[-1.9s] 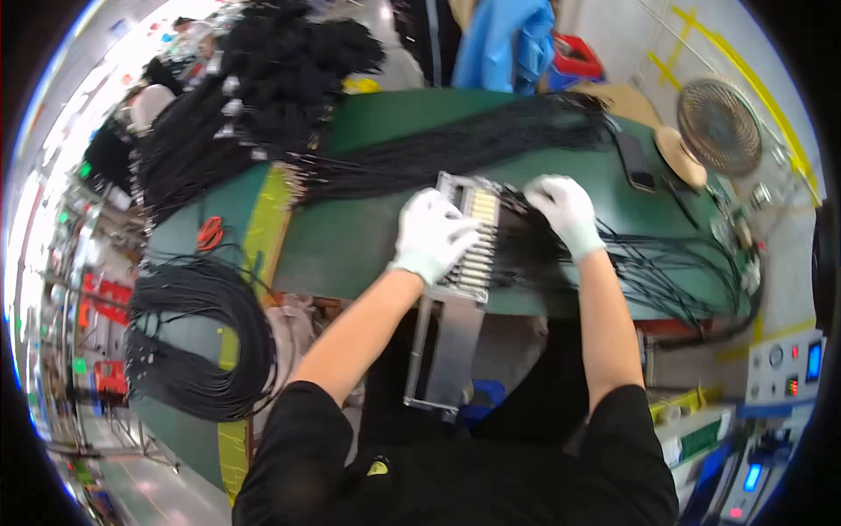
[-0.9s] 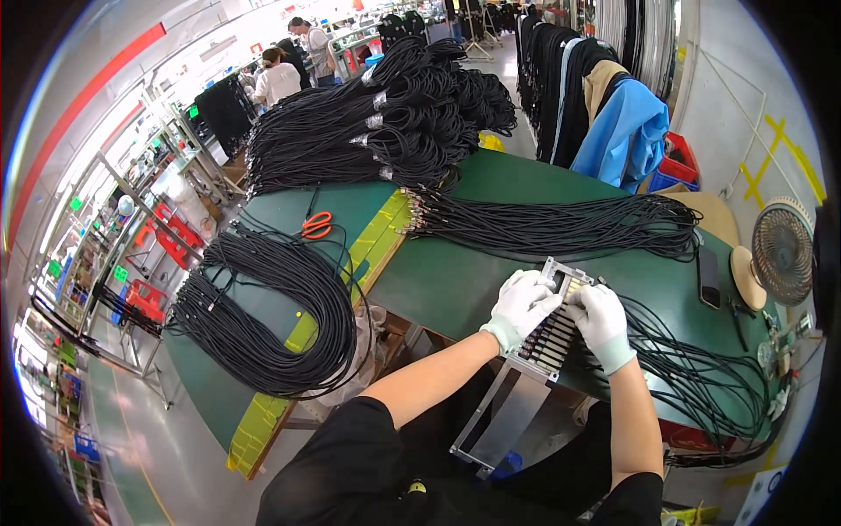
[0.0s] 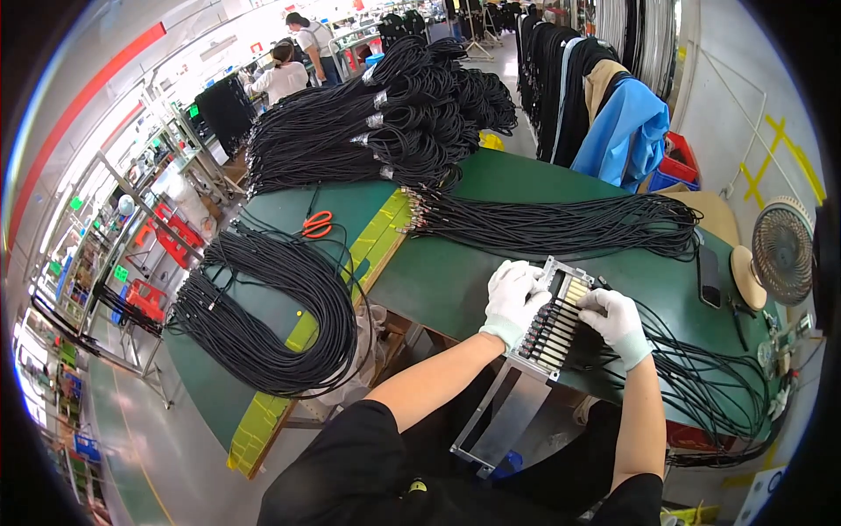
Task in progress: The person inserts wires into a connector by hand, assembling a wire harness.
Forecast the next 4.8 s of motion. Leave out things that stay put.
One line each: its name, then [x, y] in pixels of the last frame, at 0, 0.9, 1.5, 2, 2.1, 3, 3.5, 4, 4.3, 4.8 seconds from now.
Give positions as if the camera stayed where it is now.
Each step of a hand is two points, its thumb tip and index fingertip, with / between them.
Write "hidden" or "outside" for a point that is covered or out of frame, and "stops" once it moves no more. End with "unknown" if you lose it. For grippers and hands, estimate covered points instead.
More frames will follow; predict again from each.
black cable: hidden hidden hidden [597, 290] [589, 288] [562, 308] [579, 294] [576, 300] [583, 293] [584, 300]
left hand: [545, 296]/[536, 292] [534, 284]/[535, 276] [564, 316]/[566, 302] [561, 313]/[566, 302] [561, 309]/[562, 300] [552, 303]/[550, 298] [536, 276]/[533, 267] [543, 282]/[538, 281] [539, 274]/[536, 272] [536, 276]/[536, 272]
right hand: [581, 315]/[582, 303] [585, 304]/[586, 303] [598, 303]/[605, 294] [601, 296]/[606, 292] [593, 296]/[596, 293] [555, 319]/[566, 303] [586, 303]/[589, 297] [583, 305]/[588, 300] [589, 300]/[592, 296] [593, 303]/[595, 300]

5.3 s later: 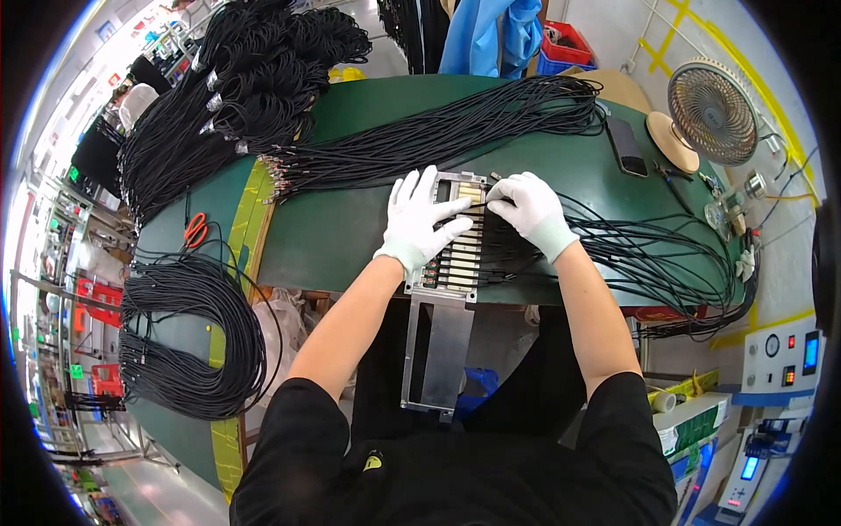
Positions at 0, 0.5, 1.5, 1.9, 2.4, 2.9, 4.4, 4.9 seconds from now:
black cable: hidden [504, 183] [492, 198] [484, 194] [490, 199] [492, 199] hidden hidden
left hand: [463, 220]/[462, 197] [469, 220]/[469, 206] [436, 191]/[435, 187] [424, 189]/[424, 186] [439, 192]/[438, 187] [438, 190]/[437, 184] [476, 216]/[474, 200] [472, 215]/[473, 199]
right hand: [494, 204]/[496, 200] [508, 189]/[512, 183] [499, 202]/[499, 196] [494, 197]/[498, 193] [501, 201]/[505, 197] [503, 201]/[506, 197] [502, 195]/[507, 185] [506, 197]/[509, 189]

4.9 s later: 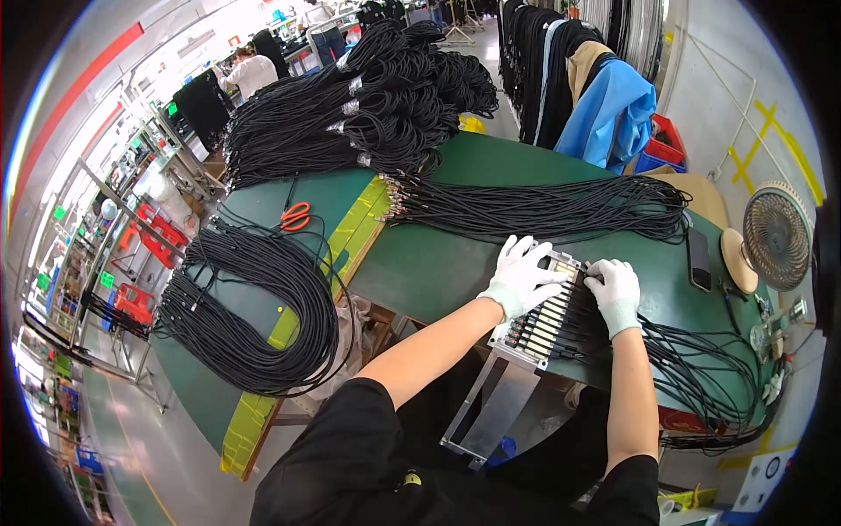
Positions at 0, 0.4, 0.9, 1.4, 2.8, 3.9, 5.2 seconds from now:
black cable: hidden [586, 272] [568, 266] [566, 276] [574, 268] [570, 274] hidden
left hand: [558, 290]/[562, 276] [562, 289]/[558, 280] [556, 277]/[550, 272] [551, 274]/[545, 272] [530, 250]/[526, 245] [529, 251]/[529, 247] [538, 259]/[536, 253]
right hand: [588, 282]/[593, 275] [588, 279]/[592, 275] [575, 272]/[578, 266] [567, 283]/[574, 276] [582, 275]/[583, 271] [580, 275]/[578, 273] [563, 276]/[568, 269]

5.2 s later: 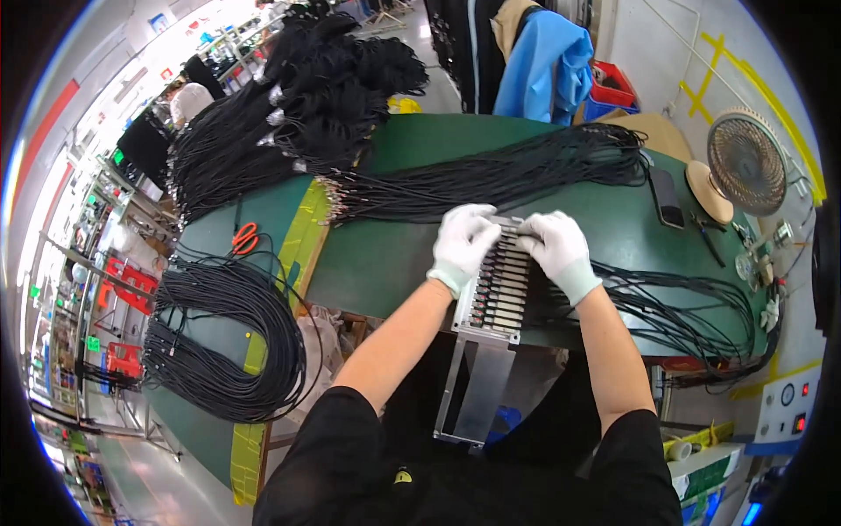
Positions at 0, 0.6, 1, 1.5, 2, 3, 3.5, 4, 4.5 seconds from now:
metal cable fixture with hinged lid: [494, 300] [489, 297] [484, 296] [491, 297] [490, 299] [498, 299] [506, 272] [498, 272] [498, 277]
black cable: [515, 230] [529, 225] [523, 224] [533, 229] [529, 230] [615, 262] hidden hidden hidden
left hand: [492, 227]/[489, 222] [476, 218]/[474, 216] [469, 218]/[471, 216] [475, 218]/[476, 216] [476, 217]/[475, 214] [480, 214]/[481, 212] [478, 211]/[482, 207] [459, 202]/[467, 198] [410, 221]/[446, 188]
right hand: [521, 240]/[525, 232] [539, 227]/[539, 225] [536, 226]/[537, 225] [542, 229]/[545, 226] [537, 232]/[531, 230] [495, 399]/[467, 384] [534, 278]/[542, 244] [517, 328]/[528, 289] outside

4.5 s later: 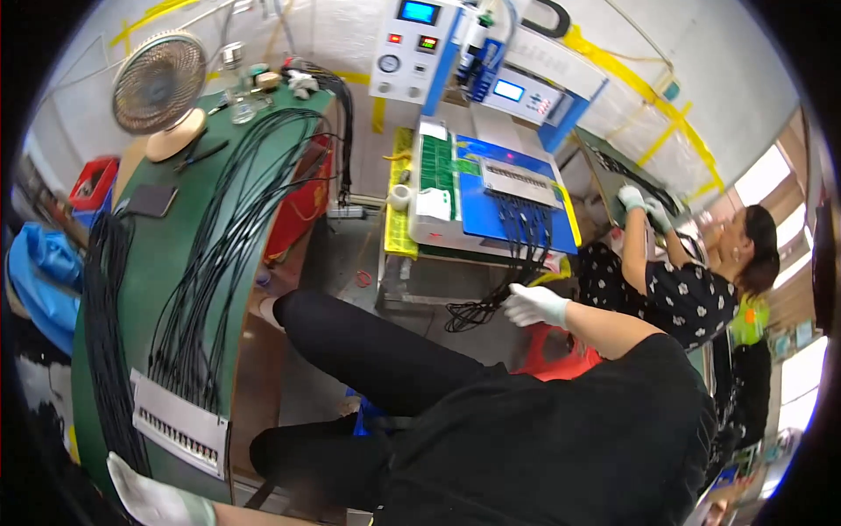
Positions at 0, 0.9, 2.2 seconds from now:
metal cable fixture with closed lid: [522, 183] [522, 183] [465, 151]
bunch of black cables: [520, 270] [528, 267] [504, 276]
left hand: [137, 502]/[109, 463] [550, 273]/[545, 276] [516, 251]/[527, 259]
right hand: [514, 283]/[507, 303] [554, 220]/[523, 236] [517, 124]/[497, 126]

